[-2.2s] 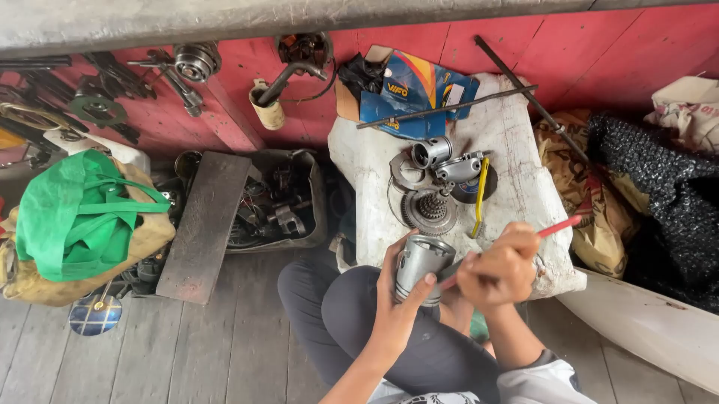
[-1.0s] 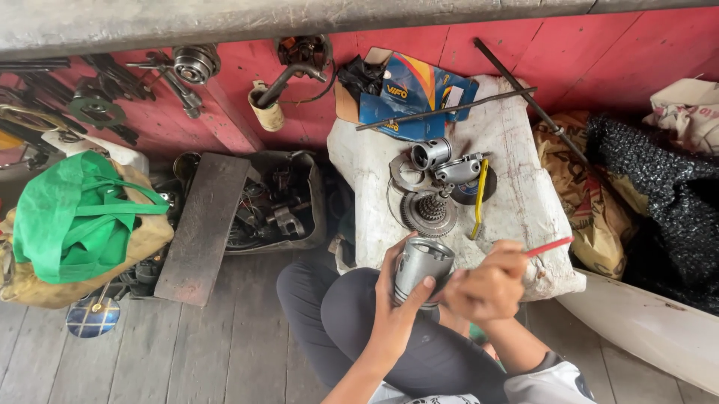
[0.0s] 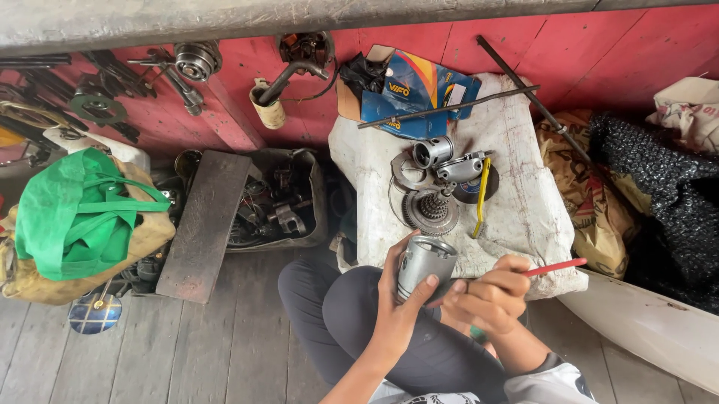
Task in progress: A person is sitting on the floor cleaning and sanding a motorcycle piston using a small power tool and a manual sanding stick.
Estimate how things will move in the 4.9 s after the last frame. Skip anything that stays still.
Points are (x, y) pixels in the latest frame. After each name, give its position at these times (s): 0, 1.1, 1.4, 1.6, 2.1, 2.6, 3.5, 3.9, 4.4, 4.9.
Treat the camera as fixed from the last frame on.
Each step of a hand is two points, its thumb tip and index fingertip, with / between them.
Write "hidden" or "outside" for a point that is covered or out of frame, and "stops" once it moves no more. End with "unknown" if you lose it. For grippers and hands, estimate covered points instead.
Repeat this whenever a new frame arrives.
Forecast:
red-handled brush: (506, 281) (507, 256) (515, 248) (485, 274) (501, 269) (515, 252) (503, 266) (496, 269) (480, 272) (485, 266)
right hand: (460, 274)/(457, 295) (468, 256)/(474, 272) (483, 246)/(490, 255) (448, 279)/(446, 294) (463, 275)/(467, 290) (480, 251)/(487, 262) (471, 271)/(474, 282) (462, 275)/(465, 285) (440, 285)/(443, 291) (443, 279)/(447, 287)

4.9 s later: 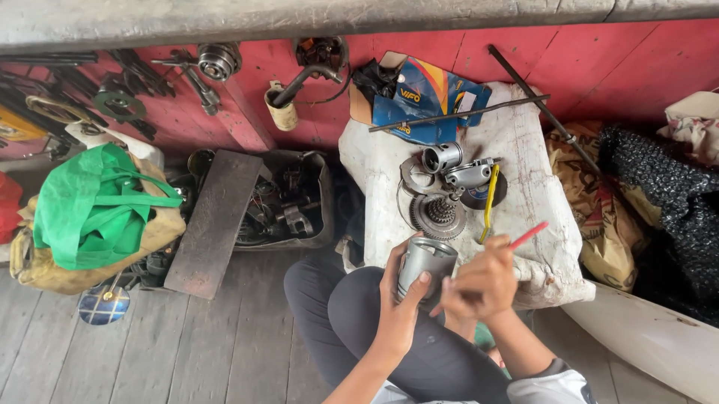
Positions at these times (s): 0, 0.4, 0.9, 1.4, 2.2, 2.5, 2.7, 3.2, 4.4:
red-handled brush: (490, 267) (494, 264) (506, 241) (516, 240) (516, 239) (489, 270) (514, 236) (502, 253) (513, 243)
right hand: (447, 279)/(451, 288) (451, 280)/(459, 285) (479, 250)/(487, 257) (490, 237)/(494, 250) (484, 240)/(488, 251) (443, 283)/(446, 299) (484, 236)/(488, 245) (466, 260)/(465, 276) (482, 248)/(482, 256)

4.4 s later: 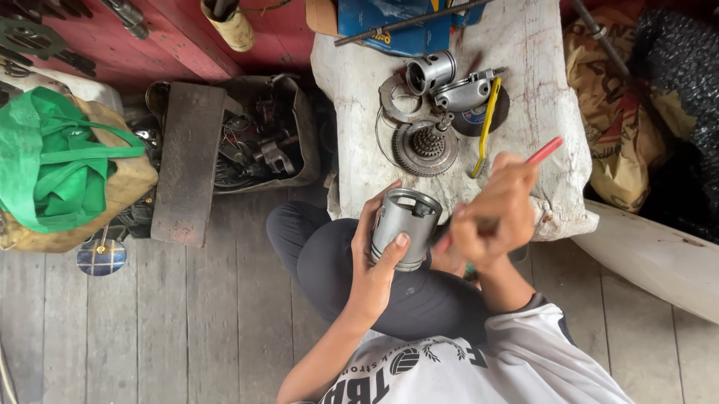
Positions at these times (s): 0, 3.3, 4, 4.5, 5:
silver motorcycle piston: (404, 229) (613, 287) (557, 271) (559, 300) (500, 316)
red-handled brush: (500, 193) (556, 232) (486, 198) (612, 238) outside
right hand: (462, 201)/(461, 210) (673, 267)/(644, 288) (595, 296)/(570, 308) (617, 313)/(604, 273) outside

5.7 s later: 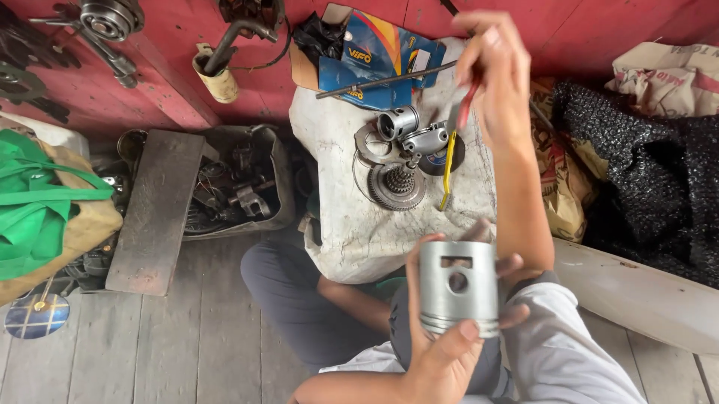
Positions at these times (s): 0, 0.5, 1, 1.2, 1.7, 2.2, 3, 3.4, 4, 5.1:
silver motorcycle piston: (458, 288) (377, 190) (394, 199) (391, 201) (378, 197) (378, 196) (377, 198) (380, 204) (380, 207) (379, 210)
red-handled brush: (467, 99) (414, 166) (446, 183) (438, 200) (421, 201) (425, 191) (436, 185) (433, 184) (418, 203) (420, 193)
left hand: (482, 332)/(442, 232) (405, 213)/(356, 157) (413, 224)/(377, 177) (406, 230)/(374, 181) (401, 222)/(367, 163) (396, 221)/(371, 161) (394, 223)/(373, 163) (399, 231)/(377, 169) (392, 236)/(386, 180) (397, 235)/(383, 185)
right hand: (489, 36)/(460, 17) (409, 182)/(404, 140) (431, 194)/(428, 189) (412, 218)/(412, 209) (396, 210)/(396, 211) (400, 201)/(399, 200) (420, 188)/(415, 198) (414, 190)/(409, 190) (390, 214)/(387, 213) (393, 203)/(388, 201)

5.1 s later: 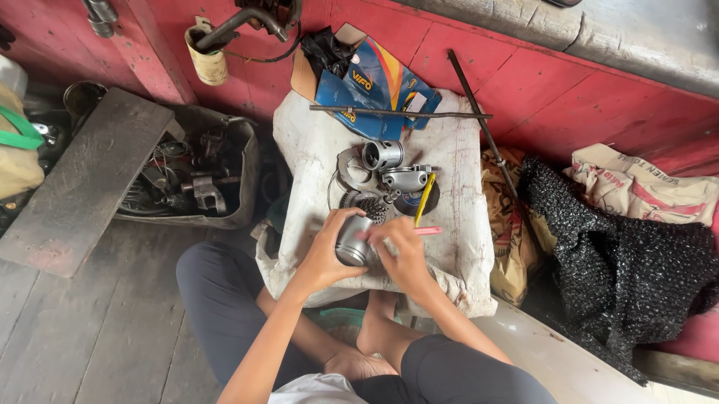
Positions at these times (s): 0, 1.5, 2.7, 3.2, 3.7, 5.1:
left hand: (368, 270)/(365, 216) (369, 275)/(375, 221) (371, 274)/(375, 220) (371, 273)/(375, 219) (371, 277)/(375, 219) (381, 279)/(371, 223)
right hand: (371, 236)/(367, 234) (377, 238)/(374, 233) (372, 245)/(371, 239) (367, 249)/(367, 242) (372, 240)/(373, 234) (378, 233)/(390, 224)

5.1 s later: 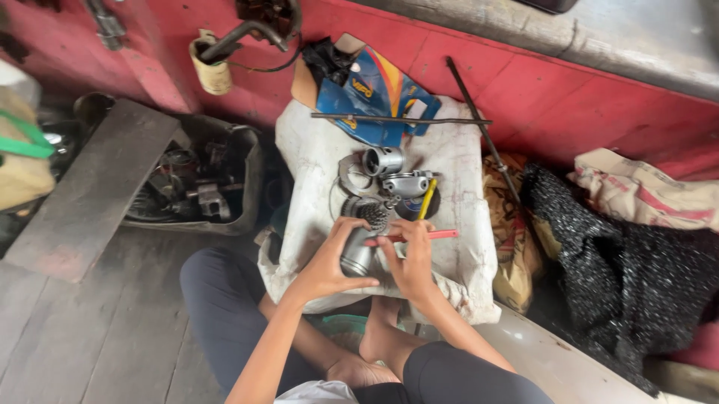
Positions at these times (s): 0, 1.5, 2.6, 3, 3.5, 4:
red-handled brush: (411, 238) (403, 240) (389, 254) (393, 249) (402, 241) (392, 252)
left hand: (379, 286)/(370, 230) (369, 291)/(363, 231) stops
right hand: (376, 241)/(388, 231) (369, 244)/(381, 237) (356, 262)/(363, 248) (364, 254)/(366, 245) (379, 241)/(377, 236) (359, 261)/(363, 245)

